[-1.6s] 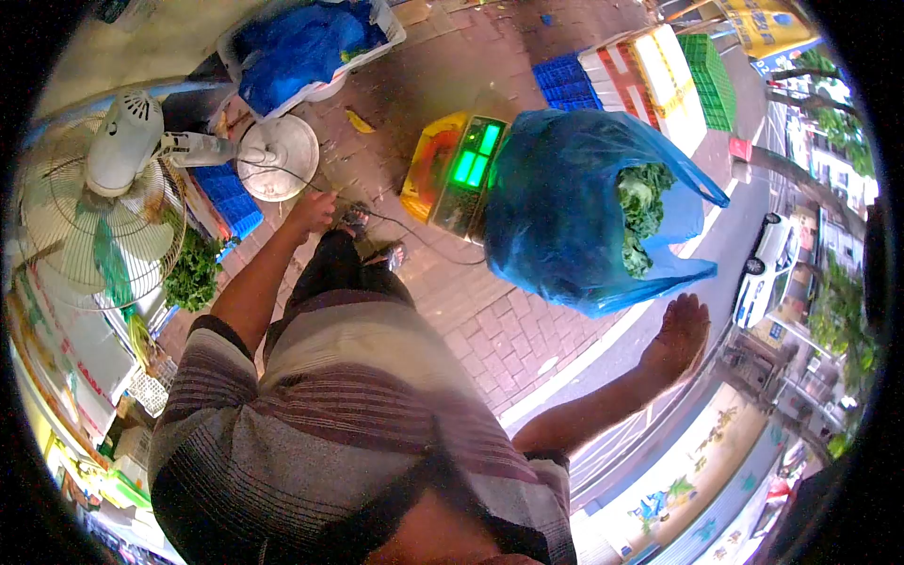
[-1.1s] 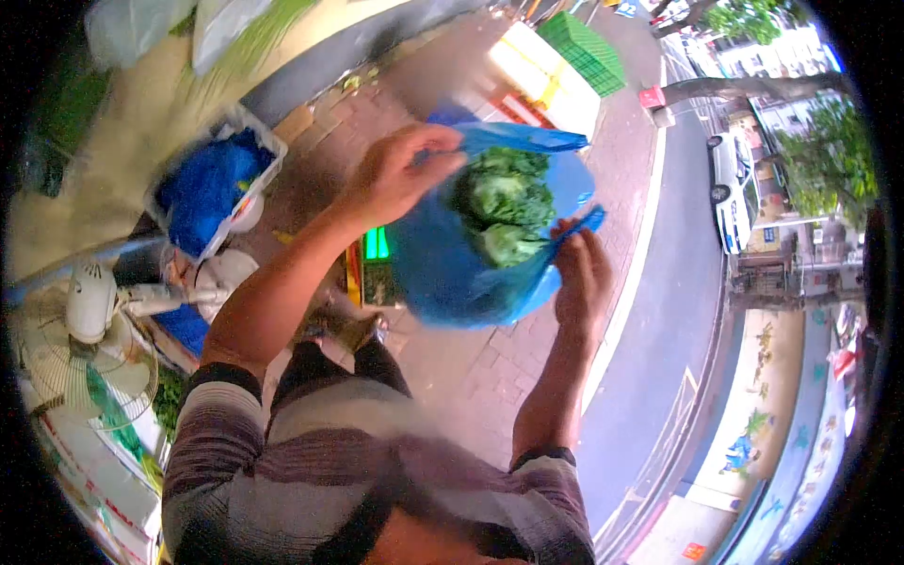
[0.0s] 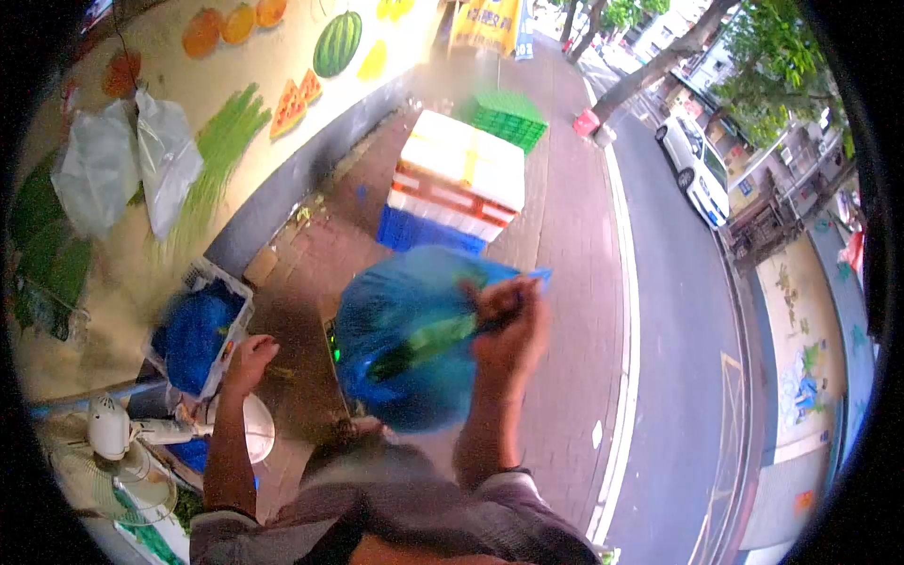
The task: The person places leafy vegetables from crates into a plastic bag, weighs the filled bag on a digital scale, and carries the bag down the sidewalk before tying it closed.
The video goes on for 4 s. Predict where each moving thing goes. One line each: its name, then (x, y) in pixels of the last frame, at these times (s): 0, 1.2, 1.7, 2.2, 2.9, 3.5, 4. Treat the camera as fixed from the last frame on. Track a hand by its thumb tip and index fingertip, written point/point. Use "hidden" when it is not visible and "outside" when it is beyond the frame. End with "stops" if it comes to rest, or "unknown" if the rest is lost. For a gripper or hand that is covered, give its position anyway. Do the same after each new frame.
blue plastic bag of leafy greens: (417, 336) (568, 417) (614, 385) (611, 294) (602, 185) (574, 127) (547, 86)
left hand: (274, 346)/(268, 338) (444, 470)/(435, 478) (489, 312)/(485, 322) (541, 209)/(537, 213) (561, 145)/(555, 150) (535, 123)/(535, 126) (520, 105)/(519, 107)
right hand: (537, 279)/(514, 298) (606, 417)/(605, 418) (626, 398)/(630, 398) (635, 300)/(636, 303) (624, 179)/(623, 180) (589, 116)/(589, 117) (559, 79)/(561, 80)

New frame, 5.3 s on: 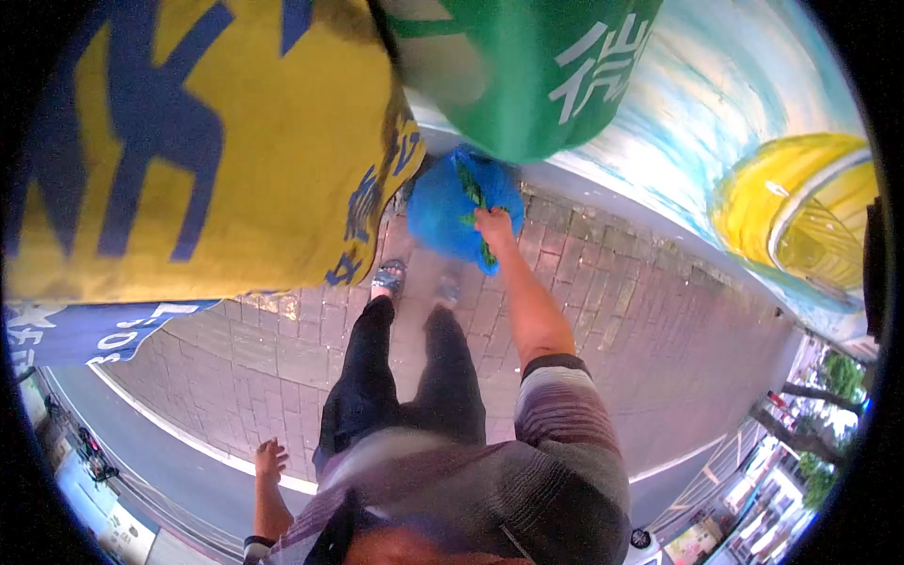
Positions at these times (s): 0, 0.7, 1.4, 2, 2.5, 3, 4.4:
left hand: (273, 438)/(273, 438) (448, 252)/(416, 212) (461, 216)/(458, 205) (472, 214)/(469, 207) (471, 218)/(466, 205) (477, 232)/(470, 230) (467, 220)/(465, 222)
right hand: (476, 212)/(479, 219) (472, 217)/(479, 221) (490, 221)/(499, 224) (470, 210)/(472, 205) (462, 205)/(469, 209) (460, 211)/(479, 222) (486, 218)/(484, 212)

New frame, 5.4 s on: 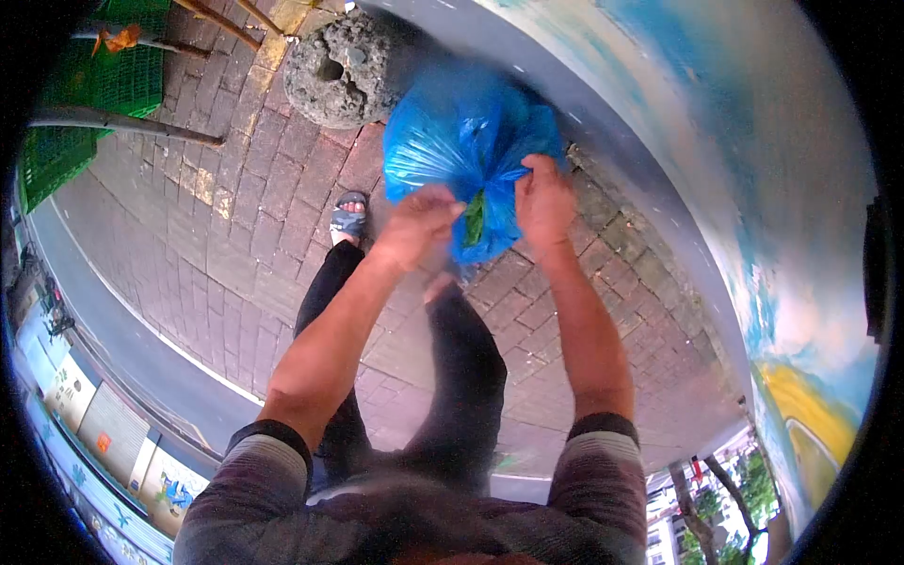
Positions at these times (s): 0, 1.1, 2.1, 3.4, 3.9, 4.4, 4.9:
blue plastic bag of leafy greens: (470, 155) (497, 172) (476, 163) (489, 159) stops
left hand: (455, 206)/(448, 201) (530, 223)/(524, 221) (460, 196)/(442, 210) (472, 204)/(501, 175) (480, 203)/(501, 175) (484, 191)/(476, 186) (463, 192)/(459, 182)
right hand: (526, 173)/(528, 162) (551, 223)/(559, 210) (533, 171)/(542, 160) (481, 204)/(510, 171) (492, 204)/(511, 173) (501, 191)/(507, 183) (491, 195)/(499, 181)

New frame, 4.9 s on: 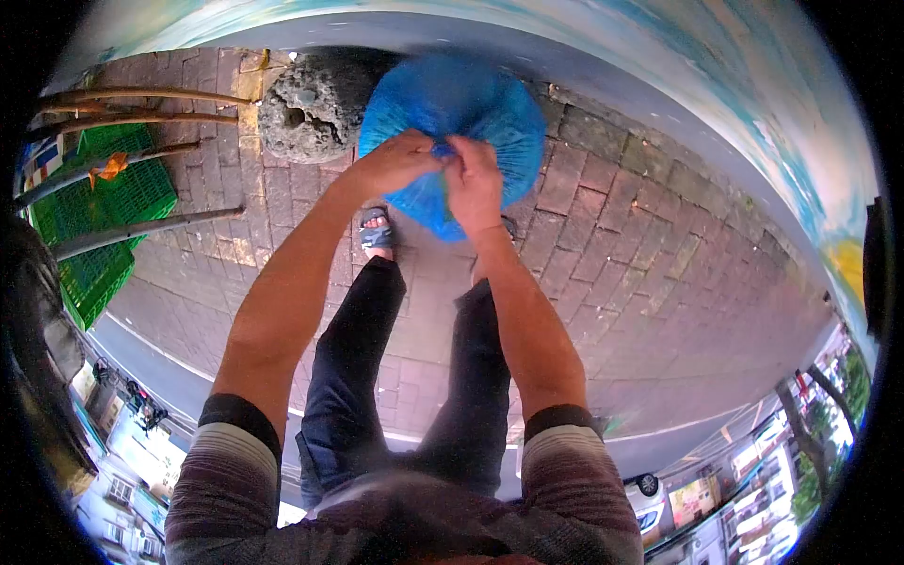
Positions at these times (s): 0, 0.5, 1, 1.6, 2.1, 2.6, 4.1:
blue plastic bag of leafy greens: (452, 136) (450, 135) (444, 137) (405, 146) (405, 146) (405, 146) hidden
left hand: (430, 171)/(425, 164) (430, 158)/(434, 142) (432, 165)/(432, 145) (322, 439)/(324, 434) (365, 474)/(374, 469) (254, 458)/(258, 453) (132, 383)/(133, 381)
right hand: (453, 164)/(453, 148) (440, 174)/(445, 163) (449, 162)/(454, 153) (445, 163)/(456, 171) (423, 247)/(433, 242) (230, 351)/(234, 347) (70, 369)/(69, 365)

